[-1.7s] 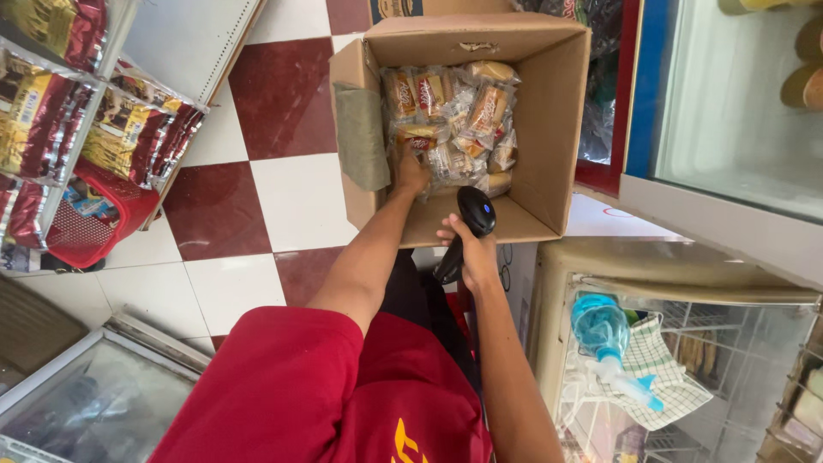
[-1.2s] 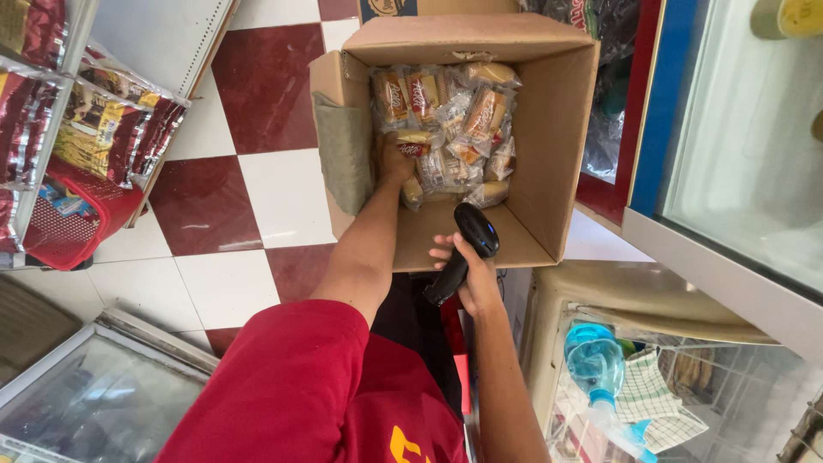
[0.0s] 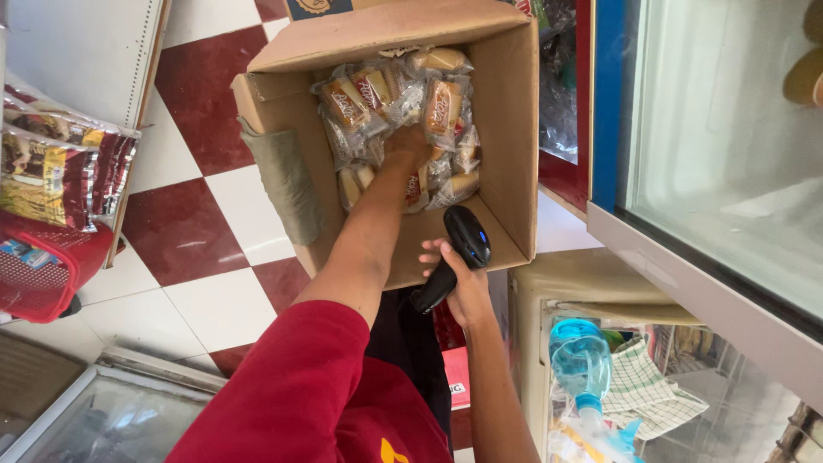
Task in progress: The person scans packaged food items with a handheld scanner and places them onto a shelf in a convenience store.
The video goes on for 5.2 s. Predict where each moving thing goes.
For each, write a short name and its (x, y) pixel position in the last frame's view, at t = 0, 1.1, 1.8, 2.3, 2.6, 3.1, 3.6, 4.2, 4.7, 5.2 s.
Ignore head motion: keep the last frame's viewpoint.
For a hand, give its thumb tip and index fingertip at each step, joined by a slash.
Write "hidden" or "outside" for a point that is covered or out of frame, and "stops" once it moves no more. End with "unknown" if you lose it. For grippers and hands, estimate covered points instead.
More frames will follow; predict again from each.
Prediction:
black handheld barcode scanner: (463, 244) (488, 254) (542, 421) (646, 434) (638, 437) outside outside outside outside outside
Aoka bread packet with red label: (414, 188) (378, 426) outside outside outside outside outside outside outside outside
Aoka bread packet with orange label: (442, 109) (415, 192) (506, 357) (628, 349) (614, 336) (625, 340) stops
left hand: (427, 147)/(419, 137) (401, 255)/(389, 242) outside/(480, 449) (548, 462)/(531, 450) (562, 449)/(544, 440) (528, 374)/(515, 388) (512, 369)/(498, 378) (535, 462)/(535, 406) (505, 430)/(531, 405) (512, 431)/(531, 424)
right hand: (444, 248)/(438, 242) (469, 252)/(465, 243) (496, 422)/(527, 395) (619, 418)/(631, 412) (618, 418)/(635, 424) outside/(585, 453) outside outside outside/(563, 458) outside

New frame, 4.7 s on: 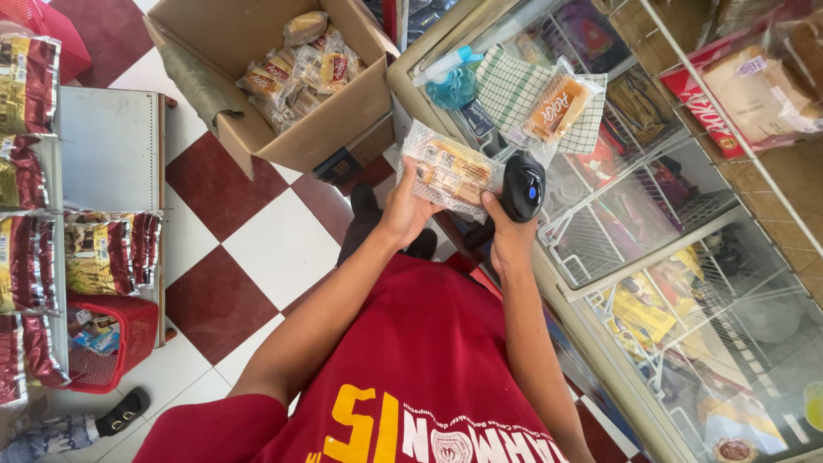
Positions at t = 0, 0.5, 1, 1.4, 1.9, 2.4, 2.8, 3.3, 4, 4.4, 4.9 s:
black handheld barcode scanner: (521, 189) (544, 176) (463, 214) (465, 214) (566, 195) (769, 187) outside hidden hidden hidden (594, 192)
Aoka bread packet with red label: (451, 171) (462, 154) (463, 141) (467, 140) (527, 150) (690, 139) hidden hidden hidden hidden hidden
left hand: (406, 159)/(440, 151) (418, 162)/(447, 164) (423, 165)/(450, 160) (425, 167)/(451, 163) (507, 215)/(521, 173) (633, 130)/(681, 45) unknown
right hand: (485, 198)/(503, 187) (512, 179)/(533, 175) (438, 230)/(443, 228) (437, 231)/(442, 228) (515, 206)/(563, 164) (736, 206)/(718, 137) outside unknown

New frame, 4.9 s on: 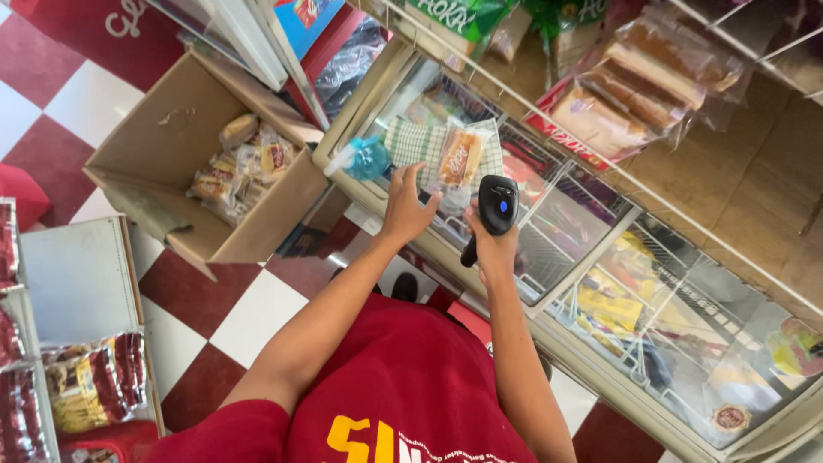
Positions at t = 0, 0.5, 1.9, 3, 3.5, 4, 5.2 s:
black handheld barcode scanner: (496, 208) (491, 190) (348, 205) (284, 240) (275, 242) (277, 290) (509, 194)
Aoka bread packet with orange label: (462, 157) (454, 152) (313, 238) (227, 278) (220, 280) (220, 270) (357, 183)
left hand: (439, 194)/(423, 162) (459, 176)/(437, 156) (306, 273)/(303, 244) (261, 283)/(262, 260) (258, 282)/(253, 265) (222, 275)/(251, 253) (313, 185)/(289, 166)
right hand: (467, 213)/(473, 202) (468, 195)/(476, 185) (325, 220)/(332, 204) (271, 270)/(271, 256) (263, 269)/(265, 263) (261, 315)/(265, 304) (437, 197)/(487, 162)

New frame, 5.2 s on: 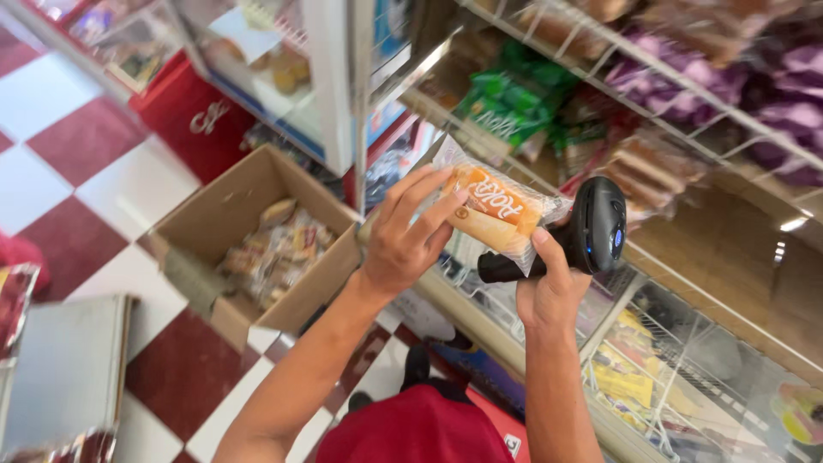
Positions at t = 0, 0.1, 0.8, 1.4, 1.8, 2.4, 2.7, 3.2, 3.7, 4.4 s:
black handheld barcode scanner: (593, 229) (635, 214) outside outside outside outside (437, 182) (327, 274) (327, 271) (328, 266)
Aoka bread packet with orange label: (495, 207) (534, 190) outside outside outside outside hidden hidden hidden hidden
left hand: (449, 214)/(462, 186) (480, 194)/(504, 174) outside outside outside (818, 42)/outside (397, 207)/(396, 197) (301, 297)/(301, 297) (309, 286)/(303, 289) (299, 275)/(291, 283)
right hand: (535, 232)/(571, 209) (578, 222)/(611, 198) outside outside outside (812, 68)/outside (401, 222)/(403, 198) (314, 294)/(318, 291) (317, 286)/(321, 285) (317, 274)/(321, 279)

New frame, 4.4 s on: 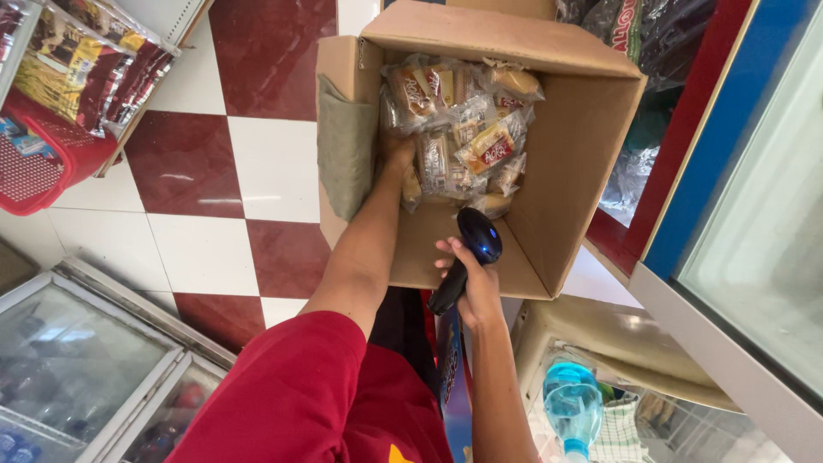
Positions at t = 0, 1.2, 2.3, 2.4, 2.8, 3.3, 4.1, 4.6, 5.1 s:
black handheld barcode scanner: (475, 243) (475, 239) (500, 295) (494, 322) (522, 442) outside outside outside outside
Aoka bread packet with orange label: hidden hidden (411, 228) (403, 264) (487, 403) outside outside (514, 461) outside
clear-wrapped brown bread packet: hidden hidden hidden hidden hidden (630, 459) outside stops
left hand: (420, 127)/(403, 120) (439, 160)/(439, 160) (410, 286)/(414, 281) (400, 326)/(410, 309) (448, 462)/(462, 447) outside outside outside/(515, 443) outside
right hand: (455, 244)/(451, 239) (457, 241)/(450, 236) (458, 296)/(474, 285) (449, 326)/(467, 315) (479, 435)/(502, 423) outside outside outside outside

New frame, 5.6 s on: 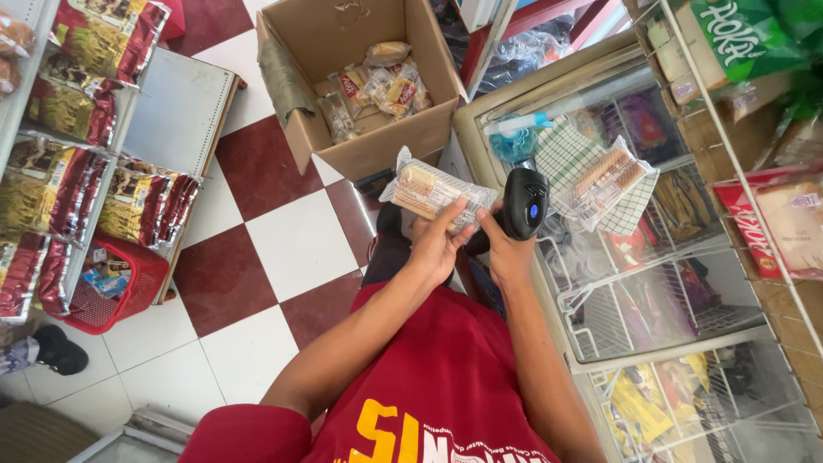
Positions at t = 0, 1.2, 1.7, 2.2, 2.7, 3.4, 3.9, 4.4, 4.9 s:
black handheld barcode scanner: (522, 205) (512, 191) (460, 209) (437, 213) (489, 208) outside hidden hidden hidden
Aoka bread packet with orange label: (437, 195) (423, 187) (397, 152) (395, 147) (425, 156) (802, 251) hidden hidden hidden
left hand: (459, 204)/(458, 198) (442, 198)/(443, 185) (405, 160)/(419, 150) (402, 152)/(427, 149) (442, 175)/(440, 149) (723, 250)/outside unknown
right hand: (479, 215)/(495, 208) (472, 202)/(487, 196) (429, 217)/(434, 212) (406, 220)/(408, 219) (452, 210)/(457, 202) (819, 310)/outside unknown

